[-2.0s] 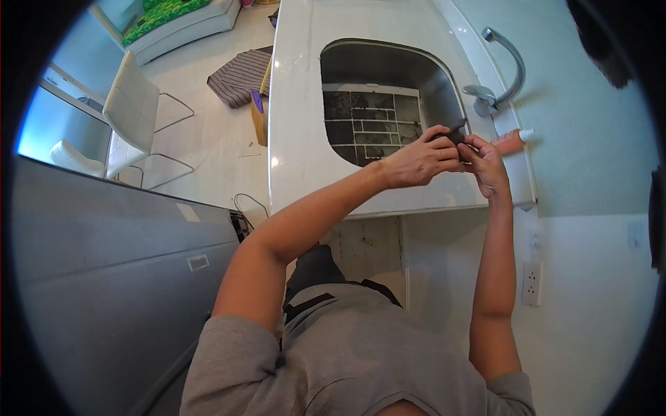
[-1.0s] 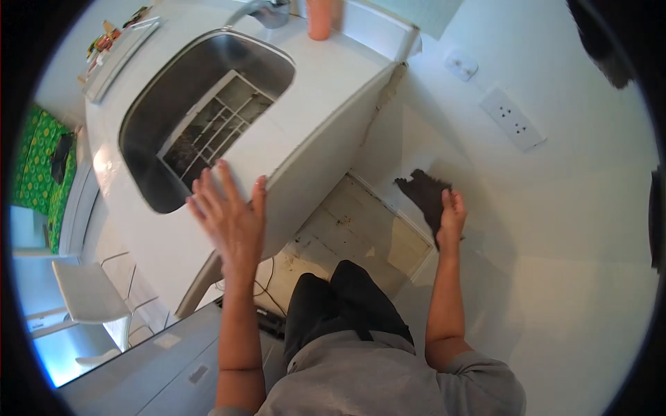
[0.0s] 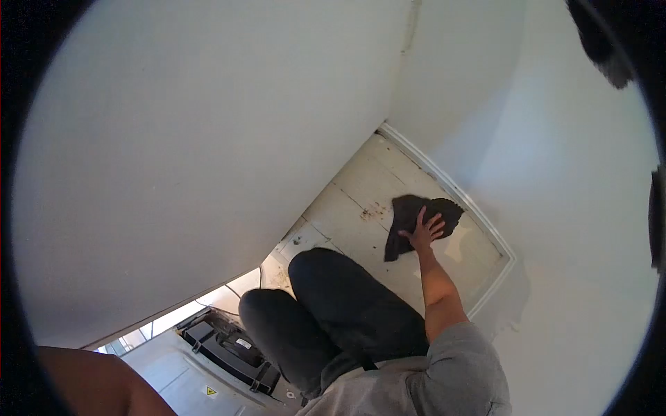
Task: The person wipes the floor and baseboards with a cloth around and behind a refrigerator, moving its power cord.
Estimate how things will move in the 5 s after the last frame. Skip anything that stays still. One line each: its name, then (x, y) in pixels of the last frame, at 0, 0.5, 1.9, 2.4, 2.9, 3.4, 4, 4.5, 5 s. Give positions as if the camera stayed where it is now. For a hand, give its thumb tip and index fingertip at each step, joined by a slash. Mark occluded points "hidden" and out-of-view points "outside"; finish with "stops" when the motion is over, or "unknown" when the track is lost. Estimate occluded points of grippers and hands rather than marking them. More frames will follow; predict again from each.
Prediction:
dark brown cloth: (418, 218) (294, 249) hidden (227, 294) (386, 197) (320, 237) (315, 225) (296, 268) (347, 232)
black power cord: (239, 296) (239, 296) (239, 296) (223, 305) (243, 301) stops
right hand: (397, 234)/(425, 206) (298, 269)/(286, 263) (290, 278)/(291, 273) (231, 290)/(227, 289) (387, 196)/(391, 189) (319, 235)/(321, 220) (317, 228)/(312, 216) (305, 268)/(296, 259) (352, 241)/(348, 228)

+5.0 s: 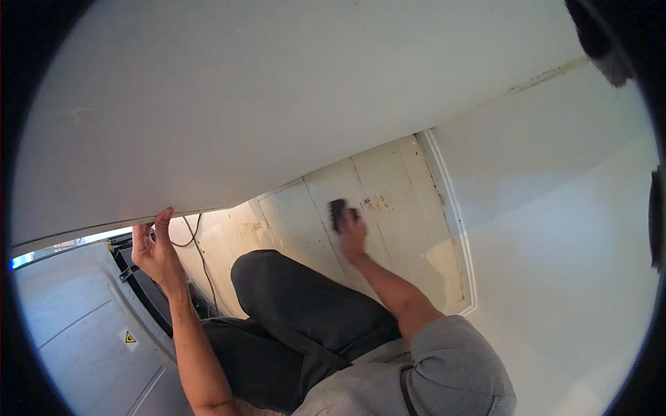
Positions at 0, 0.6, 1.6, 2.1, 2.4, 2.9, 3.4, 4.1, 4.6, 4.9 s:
dark brown cloth: (340, 213) (416, 292) (408, 309) (422, 282) (450, 262) (340, 171) (381, 228) (363, 195) (463, 227) (471, 241)
left hand: (163, 213)/(158, 204) (161, 213)/(156, 203) (160, 214)/(150, 202) (311, 234)/(302, 214) (303, 233)/(295, 216) (300, 219)/(291, 200) (285, 217)/(280, 199) (290, 228)/(286, 207) (279, 232)/(276, 213) (273, 235)/(270, 214)
right hand: (342, 224)/(343, 210) (403, 294)/(418, 287) (390, 311)/(395, 308) (426, 290)/(433, 282) (433, 248)/(444, 255) (329, 189)/(330, 172) (394, 242)/(393, 227) (367, 191)/(363, 181) (453, 236)/(455, 230) (462, 249)/(464, 242)

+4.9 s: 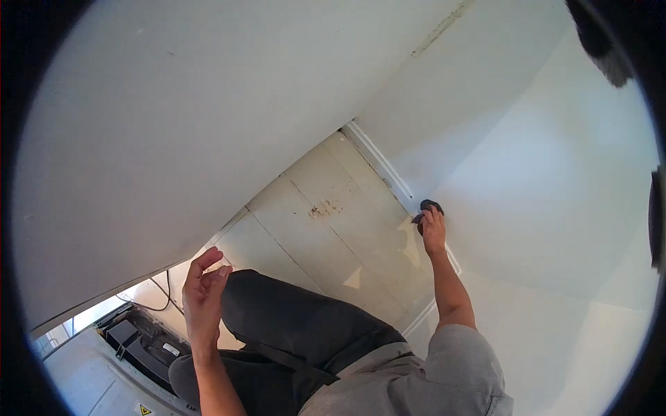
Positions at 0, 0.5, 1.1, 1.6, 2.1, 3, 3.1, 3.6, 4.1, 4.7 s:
dark brown cloth: (428, 211) (387, 149) (416, 177) (422, 142) (413, 111) (428, 221) (407, 187) (417, 223) (443, 213) (497, 111)
left hand: (224, 269)/(217, 252) (236, 248)/(234, 234) (230, 237)/(228, 223) (214, 223)/(220, 215) (202, 220)/(216, 213) (198, 219)/(217, 212) (198, 219)/(219, 212) (195, 220)/(219, 214) (197, 224)/(219, 219) (200, 223)/(217, 220)
right hand: (421, 222)/(421, 214) (379, 162)/(380, 152) (406, 188)/(406, 183) (411, 155)/(411, 147) (400, 124)/(402, 116) (433, 228)/(438, 223) (410, 196)/(416, 191) (423, 223)/(422, 218) (450, 215)/(454, 213) (481, 103)/(492, 79)

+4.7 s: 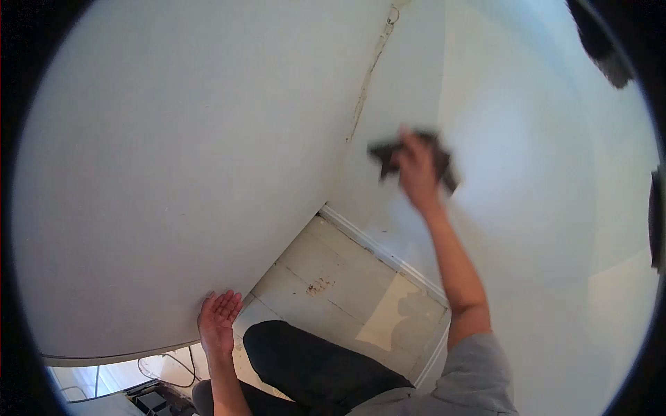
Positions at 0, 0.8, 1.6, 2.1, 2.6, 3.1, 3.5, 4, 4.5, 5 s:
dark brown cloth: (413, 157) (383, 278) (274, 272) (277, 306) (405, 291) (266, 286) (248, 310) (402, 269) (443, 294) (436, 276)
right hand: (398, 157)/(401, 133) (391, 271)/(401, 264) (276, 288)/(272, 272) (285, 306)/(279, 300) (397, 295)/(409, 286) (267, 305)/(263, 294) (250, 310)/(247, 302) (408, 281)/(409, 268) (452, 294)/(452, 297) (448, 271)/(444, 267)

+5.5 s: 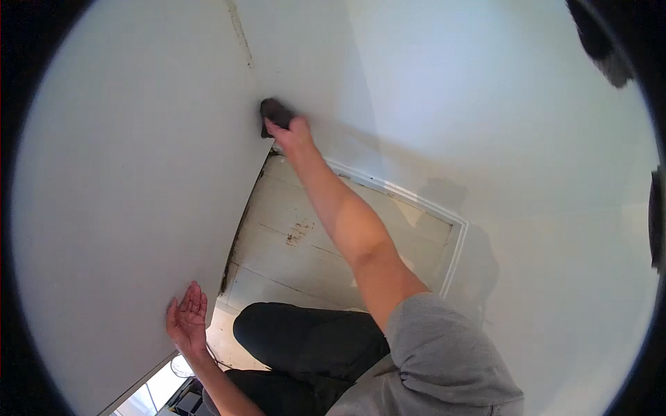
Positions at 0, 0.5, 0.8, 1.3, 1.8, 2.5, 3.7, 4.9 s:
dark brown cloth: (275, 114) (406, 178) (412, 165) (304, 130) (408, 185) (396, 214) (310, 179) (272, 250)
left hand: (171, 300)/(188, 287) (173, 303)/(187, 288) (173, 303)/(186, 288) (176, 305)/(189, 287) (175, 305)/(188, 288) (178, 301)/(190, 286) (189, 309)/(205, 306) (151, 350)/(172, 313)
right hand: (274, 121)/(277, 117) (404, 170)/(404, 160) (426, 164)/(416, 157) (322, 127)/(323, 124) (416, 182)/(417, 179) (410, 212)/(414, 203) (299, 201)/(306, 180) (283, 269)/(275, 266)

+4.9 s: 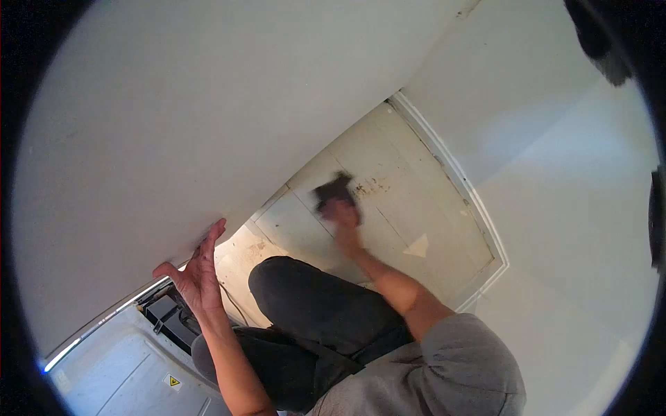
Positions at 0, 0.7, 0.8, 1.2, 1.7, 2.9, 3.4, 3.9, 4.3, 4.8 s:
dark brown cloth: (335, 194) (387, 122) (399, 130) (464, 247) (259, 231) (320, 166) (274, 206) (443, 229) (283, 230) (400, 204)
right hand: (337, 220)/(330, 212) (379, 142)/(380, 120) (398, 149)/(401, 129) (454, 245)/(469, 248) (274, 225)/(271, 210) (321, 170)/(319, 157) (277, 217)/(272, 207) (429, 230)/(447, 212) (299, 229)/(286, 209) (387, 217)/(401, 203)

